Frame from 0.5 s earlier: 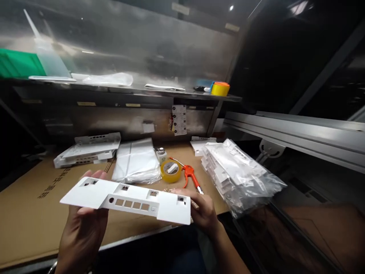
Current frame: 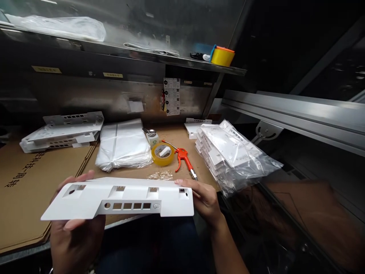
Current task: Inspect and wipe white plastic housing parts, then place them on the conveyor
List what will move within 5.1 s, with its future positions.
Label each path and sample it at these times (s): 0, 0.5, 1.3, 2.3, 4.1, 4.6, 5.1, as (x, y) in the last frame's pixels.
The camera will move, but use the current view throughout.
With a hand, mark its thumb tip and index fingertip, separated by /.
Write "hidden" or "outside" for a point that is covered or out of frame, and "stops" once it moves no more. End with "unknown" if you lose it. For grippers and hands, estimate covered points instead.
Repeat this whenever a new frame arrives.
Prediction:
white plastic housing panel: (121, 199) (137, 200) (144, 201) (95, 190) (118, 196) (121, 201) (123, 203)
small folded white wipe: (164, 151) (164, 151) (164, 151) (167, 142) (183, 168) (179, 171) (188, 169)
right hand: (186, 192)/(179, 183) (190, 192)/(184, 184) (190, 195)/(184, 186) (164, 141)/(166, 142) (182, 166)/(177, 165) (177, 171)/(173, 168) (188, 170)/(188, 168)

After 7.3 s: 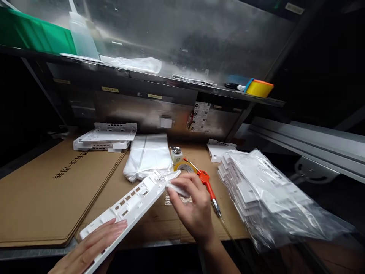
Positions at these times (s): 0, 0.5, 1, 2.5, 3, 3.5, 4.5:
white plastic housing panel: hidden (133, 214) (129, 216) (137, 213) (135, 211) (135, 214) (146, 193)
small folded white wipe: (178, 189) (186, 188) (177, 195) (147, 225) (137, 229) (186, 184) (161, 227)
right hand: (171, 188)/(170, 184) (178, 190)/(175, 187) (175, 192)/(171, 188) (141, 225)/(138, 222) (140, 226)/(135, 224) (181, 183)/(180, 182) (158, 231)/(153, 224)

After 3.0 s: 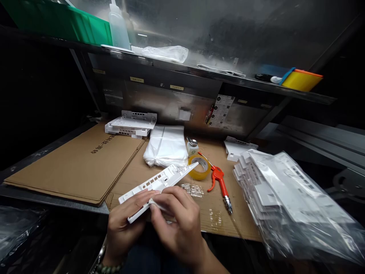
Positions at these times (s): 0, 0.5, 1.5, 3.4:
white plastic housing panel: (155, 190) (154, 192) (164, 177) (149, 206)
small folded white wipe: (158, 204) (203, 174) (178, 208) (206, 171)
left hand: (149, 206)/(157, 197) (149, 204)/(151, 195) (144, 176)/(151, 165) (116, 211)/(121, 181)
right hand: (160, 202)/(157, 199) (198, 173)/(197, 172) (174, 210)/(171, 203) (210, 173)/(206, 169)

